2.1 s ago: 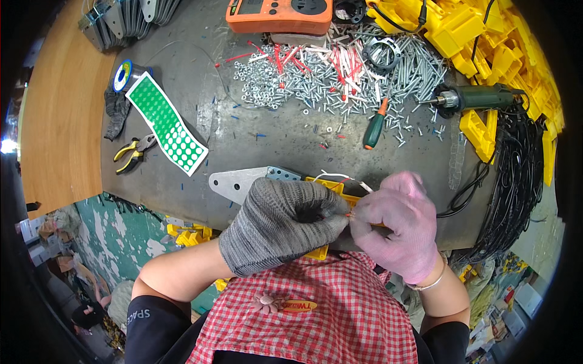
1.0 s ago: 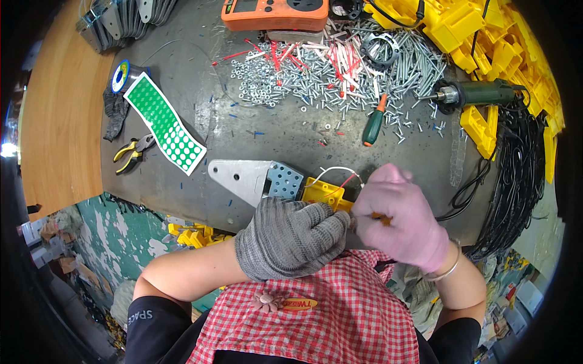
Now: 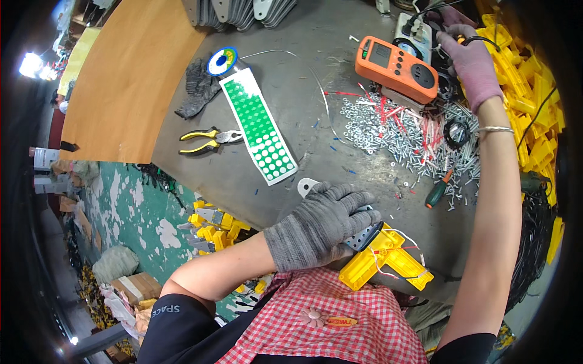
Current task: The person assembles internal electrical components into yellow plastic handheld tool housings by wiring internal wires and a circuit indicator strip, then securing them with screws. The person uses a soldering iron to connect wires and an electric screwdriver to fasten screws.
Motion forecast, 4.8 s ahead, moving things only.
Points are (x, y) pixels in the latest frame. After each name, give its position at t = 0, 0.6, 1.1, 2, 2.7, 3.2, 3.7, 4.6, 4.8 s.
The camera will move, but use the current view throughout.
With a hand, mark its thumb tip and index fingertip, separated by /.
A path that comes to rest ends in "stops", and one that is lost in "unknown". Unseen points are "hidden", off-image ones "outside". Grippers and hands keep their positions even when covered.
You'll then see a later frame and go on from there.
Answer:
yellow tool housing with metal heating plate: (375, 235) (371, 227) (371, 227) (371, 227) (371, 227) (371, 227) (371, 227) (378, 245) (330, 215)
black and yellow soldering iron: (454, 39) (514, 157) (462, 185) (464, 189) (441, 214) (441, 215) (477, 210) (467, 59) (460, 52)
spool of solder wire: (228, 64) (228, 64) (238, 70) (239, 74) (236, 73) (235, 73) stops
left hand: (352, 245)/(374, 217) (387, 206)/(400, 196) (393, 253)/(403, 240) (377, 283)/(392, 271) (372, 279)/(391, 271) (372, 279)/(389, 272) (372, 252)/(396, 227) (376, 259)/(389, 227) (388, 248)/(393, 233)
right hand: (438, 33)/(446, 34) (525, 162)/(521, 148) (469, 175)/(469, 153) (469, 175)/(469, 166) (450, 198)/(447, 195) (453, 193)/(448, 196) (493, 185)/(483, 189) (480, 73)/(480, 43) (464, 154)/(470, 131)

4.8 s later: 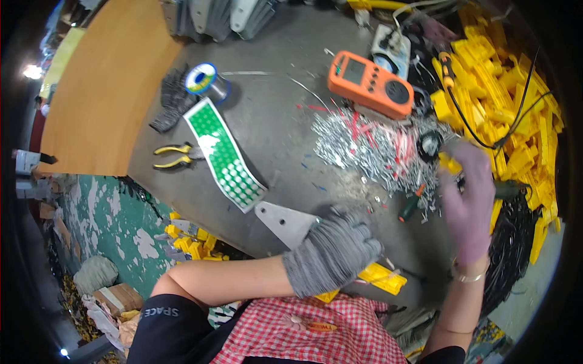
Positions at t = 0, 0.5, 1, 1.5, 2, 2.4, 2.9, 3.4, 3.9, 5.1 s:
yellow tool housing with metal heating plate: (305, 231) (307, 225) (296, 225) (343, 248) (333, 238) (334, 239) (338, 241) (336, 240) (326, 258) (326, 258)
small green and orange screwdriver: (411, 205) (411, 205) (411, 205) (411, 205) (411, 205) (411, 205) (420, 203) (383, 289) hidden (426, 187)
black power cord with plug: (464, 265) (464, 265) (464, 265) (464, 265) (464, 265) (464, 265) (464, 265) (464, 265) (464, 265) (476, 259)
left hand: (364, 263)/(369, 248) (364, 266)/(375, 249) (357, 259)/(370, 248) (342, 277)/(353, 265) (329, 287)/(351, 272) (324, 287)/(351, 273) (327, 287)/(352, 273) (327, 288)/(349, 271) (388, 320)/(397, 291) (402, 246)/(403, 220)
right hand: (443, 173)/(451, 151) (391, 266)/(388, 260) (384, 283)/(383, 272) (374, 290)/(379, 282) (377, 269)/(377, 262) (368, 263)/(372, 258) (419, 204)/(427, 188) (389, 317)/(389, 297) (341, 270)/(347, 253) (424, 277)/(437, 267)

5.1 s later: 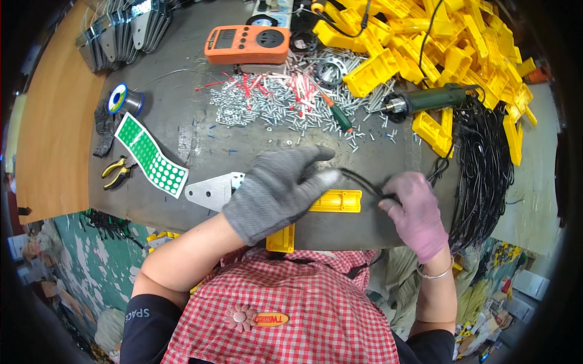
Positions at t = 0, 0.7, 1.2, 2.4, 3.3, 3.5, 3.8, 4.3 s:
yellow tool housing with metal heating plate: (282, 227) (285, 220) (284, 196) (259, 208) (269, 203) (271, 201) (271, 201) (277, 200)
black power cord with plug: (435, 171) (429, 171) (429, 170) (431, 136) stops
yellow plastic housing cover: (434, 133) (434, 133) (434, 133) (434, 133) (357, 163) (375, 162) (408, 229) (353, 240)
left hand: (329, 179)/(324, 154) (303, 203)/(302, 190) (284, 224)/(290, 211) (277, 254)/(286, 237) (280, 251)/(290, 233) stops
right hand: (385, 209)/(394, 194) (368, 201)/(366, 198) (362, 200)/(364, 199) (279, 198)/(290, 189) (391, 155)/(383, 130) (390, 150)/(387, 119) (363, 217)/(377, 194) (347, 222)/(350, 192)

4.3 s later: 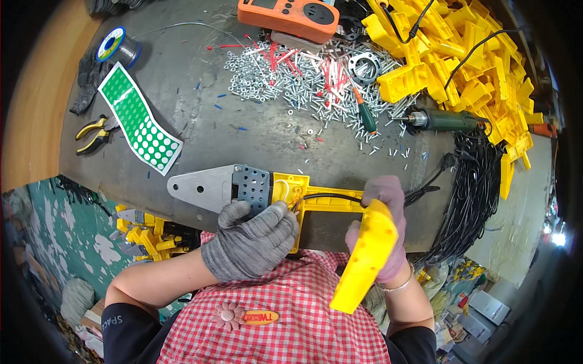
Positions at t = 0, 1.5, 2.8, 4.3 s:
yellow tool housing with metal heating plate: (271, 189) (276, 218) (264, 186) (251, 204)
yellow plastic housing cover: (369, 250) (298, 205) (288, 202) (284, 213)
left hand: (272, 247)/(288, 228) (313, 173)/(308, 154) (257, 272)/(272, 257) (353, 182)/(357, 170)
right hand: (356, 227)/(370, 199) (372, 156)/(379, 151) (317, 249)/(320, 242) (350, 213)/(355, 207)

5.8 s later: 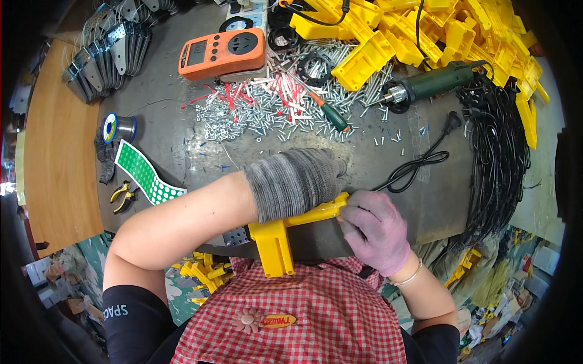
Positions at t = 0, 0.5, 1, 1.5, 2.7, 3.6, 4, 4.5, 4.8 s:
yellow tool housing with metal heating plate: (247, 234) (246, 222) (249, 236) (238, 213) (240, 218) (207, 206) (210, 204) (213, 204) (239, 201)
yellow plastic housing cover: (278, 235) (277, 226) (281, 237) (339, 205) (276, 212) (284, 227) (286, 226) (309, 195) (344, 186)
dark green electric screwdriver: (430, 84) (430, 84) (430, 84) (430, 84) (430, 84) (430, 84) (430, 84) (453, 97) (455, 177)
left hand: (328, 190)/(326, 185) (299, 182)/(310, 173) (333, 207)/(332, 197) (310, 230)/(333, 197) (350, 104)/(349, 102) (299, 190)/(301, 169) (295, 185)/(313, 166) (323, 207)/(308, 181) (328, 209)/(336, 179)
right hand: (345, 225)/(345, 215) (348, 235)/(343, 224) (350, 225)/(343, 212) (359, 199)/(356, 190) (369, 187)/(371, 175) (297, 226)/(299, 215) (337, 206)/(338, 199) (431, 94)/(446, 80) (406, 164)/(442, 104)

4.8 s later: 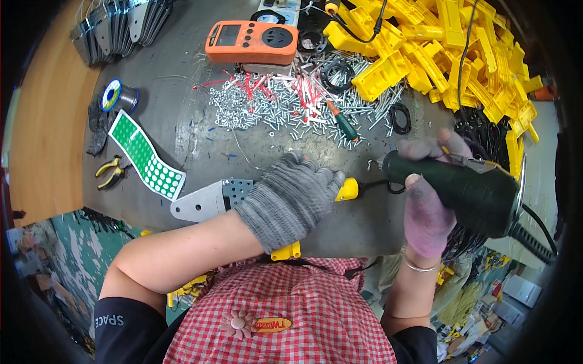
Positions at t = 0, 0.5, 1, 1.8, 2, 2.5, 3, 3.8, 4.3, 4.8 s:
yellow tool housing with metal heating plate: (241, 192) (244, 193) (245, 194) (248, 192) (183, 209) (261, 194) (264, 197) (257, 214) stops
yellow plastic housing cover: (344, 189) (343, 189) (346, 189) (344, 189) (274, 216) (290, 209) (289, 219) stops
dark green electric screwdriver: (451, 189) (429, 214) (411, 253) outside (297, 355) outside (187, 360) (233, 281) (407, 185) (396, 188)
left hand: (325, 210)/(336, 182) (332, 201)/(330, 179) (338, 203)/(338, 176) (337, 201)/(336, 174) (291, 187)/(271, 159) (287, 202)/(278, 170) (288, 211)/(285, 179) (285, 174)/(287, 159) (267, 175)/(275, 165) (252, 203)/(250, 196)
right hand: (412, 174)/(446, 129) (369, 200)/(401, 159) (370, 238)/(405, 189) (281, 329)/(300, 317) (271, 306)/(303, 294) (249, 320)/(264, 305) (275, 293)/(290, 251) (411, 292)/(406, 160) (444, 168)/(433, 154) (438, 168)/(425, 152)

